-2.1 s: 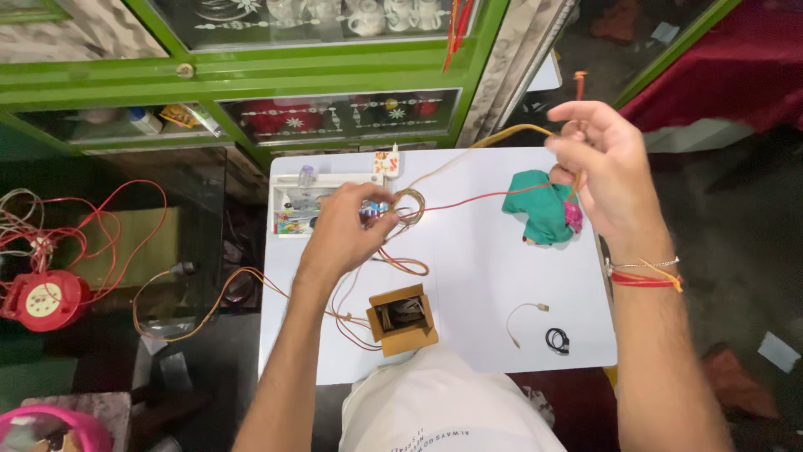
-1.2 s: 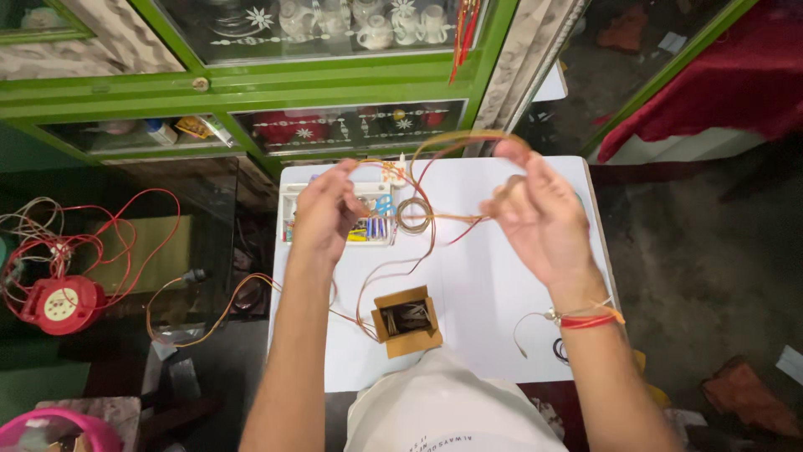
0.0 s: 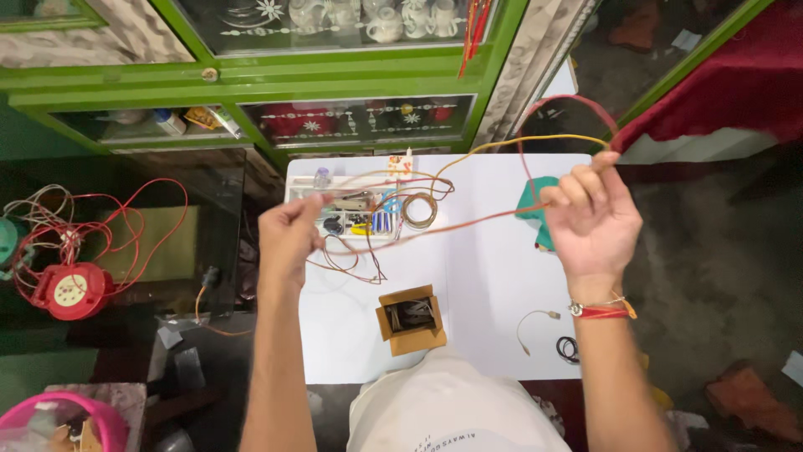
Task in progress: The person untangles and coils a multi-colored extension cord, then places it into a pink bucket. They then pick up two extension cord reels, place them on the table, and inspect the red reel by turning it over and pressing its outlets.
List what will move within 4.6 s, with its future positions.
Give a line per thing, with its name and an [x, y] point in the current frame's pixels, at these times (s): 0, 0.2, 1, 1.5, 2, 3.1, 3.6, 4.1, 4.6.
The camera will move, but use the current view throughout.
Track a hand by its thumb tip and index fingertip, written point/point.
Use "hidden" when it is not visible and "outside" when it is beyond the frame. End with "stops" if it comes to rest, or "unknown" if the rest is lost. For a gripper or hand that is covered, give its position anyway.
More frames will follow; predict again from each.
red and yellow extension cord: [420, 207] [401, 257] [407, 261] [399, 216] [405, 232] [446, 224] [448, 232] stops
left hand: [317, 197]/[329, 199] [324, 210]/[330, 215] [309, 247]/[303, 229] [335, 205]/[396, 238] [346, 242]/[362, 245] [453, 197]/[459, 185] [448, 204]/[456, 197] [441, 200]/[453, 194] [455, 208]/[468, 205]
right hand: [612, 163]/[610, 158] [547, 169]/[519, 173] [556, 145]/[535, 146] [436, 191]/[416, 182] [459, 199]/[453, 191] [457, 243]/[434, 262] [442, 257]/[429, 255] [457, 252]/[447, 280] [444, 252]/[423, 277]

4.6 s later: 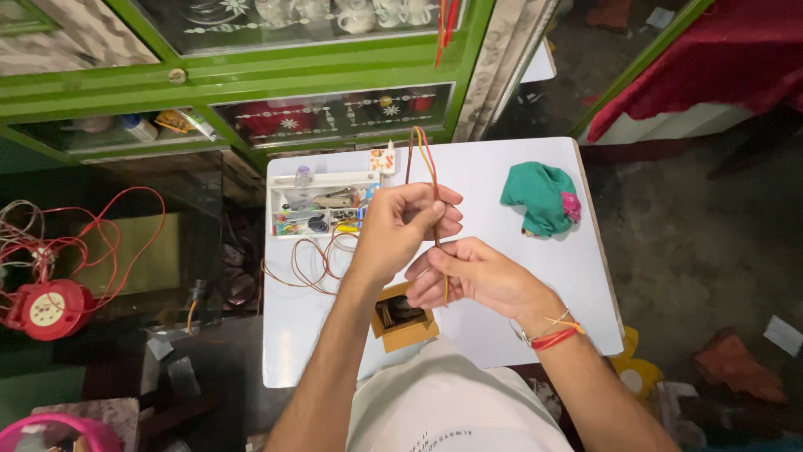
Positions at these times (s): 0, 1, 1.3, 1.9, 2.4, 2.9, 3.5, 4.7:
red and yellow extension cord: [437, 232] [450, 237] [465, 234] [475, 228] [464, 223] [452, 208] [447, 228] [442, 210]
left hand: [441, 204]/[455, 200] [437, 202]/[462, 180] [442, 220]/[465, 181] [441, 217]/[458, 183] [451, 247]/[458, 257] [448, 235]/[434, 234] [444, 210]/[452, 204] [389, 247]/[417, 234]
right hand: [432, 250]/[412, 275] [464, 207]/[445, 217] [485, 198]/[466, 199] [490, 195]/[470, 200] [543, 149]/[504, 128] [459, 200]/[432, 197] [449, 220]/[440, 235] [490, 204]/[473, 284]

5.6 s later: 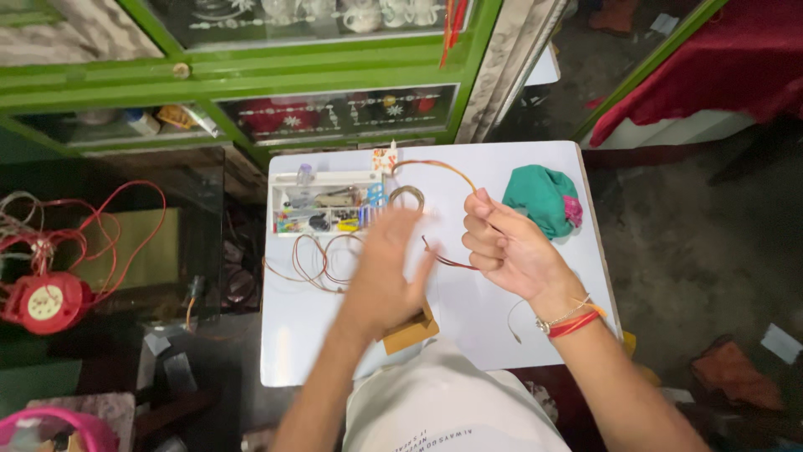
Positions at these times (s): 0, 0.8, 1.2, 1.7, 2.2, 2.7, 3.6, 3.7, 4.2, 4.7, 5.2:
red and yellow extension cord: [462, 178] [436, 196] [467, 221] [431, 214] [435, 230] [450, 217] [413, 219] [413, 214] [409, 202] [416, 201] [414, 219]
left hand: [431, 253]/[427, 217] [429, 195]/[439, 179] [435, 251]/[446, 207] [427, 260]/[424, 253] [416, 215]/[415, 212] [427, 212]/[442, 201] [406, 203]/[410, 193] [406, 199]/[412, 193] [396, 186]/[421, 187] [398, 201]/[420, 182] [430, 246]/[419, 192]
right hand: [484, 194]/[486, 216] [452, 195]/[441, 222] [497, 163]/[473, 179] [424, 225]/[431, 237] [453, 233]/[426, 264] [468, 180]/[441, 198] [424, 207]/[423, 240] [432, 201]/[433, 231] [430, 187]/[416, 219] [437, 189]/[421, 223] [427, 202]/[392, 222]

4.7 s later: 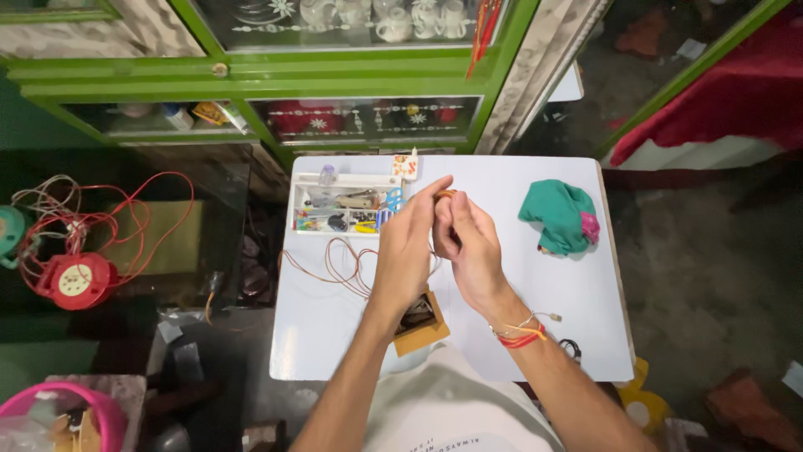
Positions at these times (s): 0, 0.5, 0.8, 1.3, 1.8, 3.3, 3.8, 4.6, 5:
red and yellow extension cord: [442, 201] [439, 219] [433, 212] [436, 205] [471, 201] [417, 219] [438, 198] [430, 210] [429, 215]
left hand: [425, 199]/[447, 183] [454, 246]/[446, 192] [448, 249]/[447, 199] [449, 235]/[448, 195] [440, 219]/[452, 217] [404, 192]/[441, 197] [465, 275]/[439, 182] [435, 245]/[448, 207] [435, 243]/[448, 215]
right hand: [463, 191]/[445, 223] [454, 203]/[417, 220] [451, 206]/[434, 239] [455, 199]/[442, 229] [520, 152]/[490, 136] [427, 206]/[427, 239] [446, 200]/[437, 226] [430, 214]/[425, 245] [433, 216]/[426, 245]

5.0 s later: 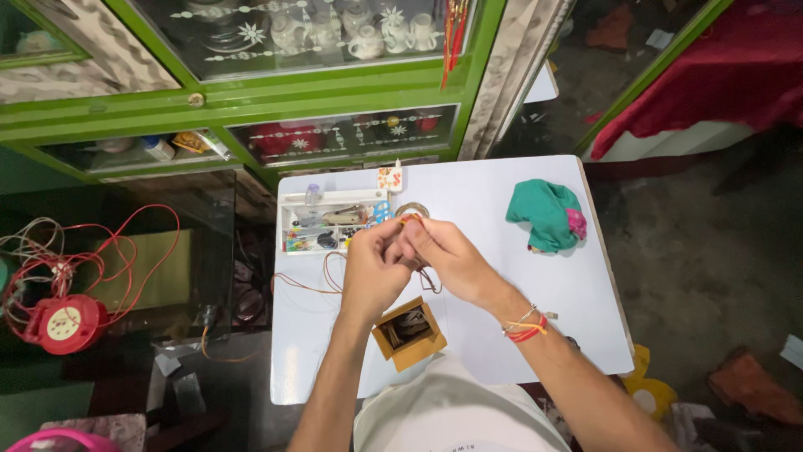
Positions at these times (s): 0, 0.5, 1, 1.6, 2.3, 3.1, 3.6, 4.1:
red and yellow extension cord: [410, 226] [468, 203] [419, 230] [421, 231] [440, 208] [392, 194] [397, 221] [407, 254]
left hand: [418, 253]/[428, 224] [436, 252]/[440, 242] [407, 250]/[401, 246] [404, 215]/[432, 208] [413, 237]/[417, 229] [376, 241]/[390, 254] [359, 248]/[354, 242] [379, 236]/[376, 235]
right hand: [413, 226]/[409, 255] [498, 156]/[464, 137] [419, 228]/[420, 264] [455, 191]/[453, 226] [451, 192]/[427, 189] [375, 229]/[400, 227] [381, 252]/[399, 246] [397, 279]/[407, 280]

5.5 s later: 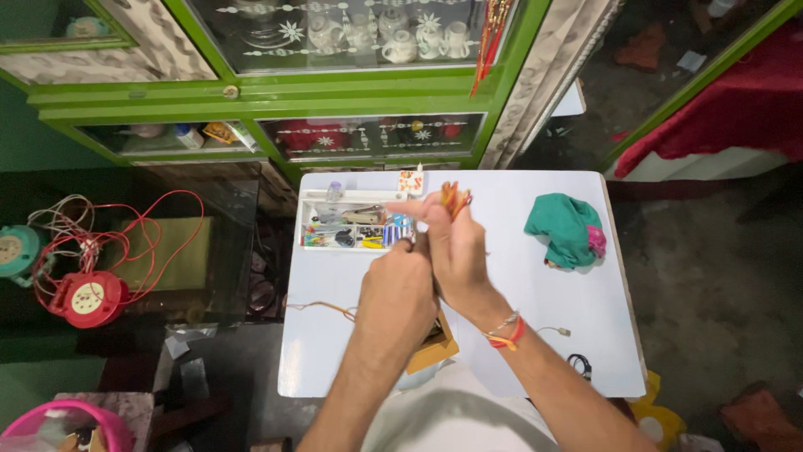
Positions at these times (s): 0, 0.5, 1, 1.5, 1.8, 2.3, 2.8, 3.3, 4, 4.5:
red and yellow extension cord: [449, 203] [429, 224] [420, 261] [417, 244] [419, 246] [419, 263] [417, 270] [421, 264] [481, 218] [456, 219]
left hand: [423, 271]/[421, 263] [418, 260]/[409, 259] [419, 234]/[430, 230] [394, 227]/[436, 230] [372, 240]/[411, 215] [452, 279]/[436, 244] [449, 290]/[438, 257] [445, 281]/[437, 249] [421, 282]/[430, 275] [431, 312]/[424, 316]
right hand: [435, 209]/[425, 218] [419, 245]/[431, 252] [436, 240]/[449, 277] [431, 235]/[435, 270] [439, 229]/[429, 263] [449, 241]/[427, 288] [431, 270]/[417, 293] [439, 255]/[422, 285] [526, 183]/[527, 190] [439, 225]/[420, 224]

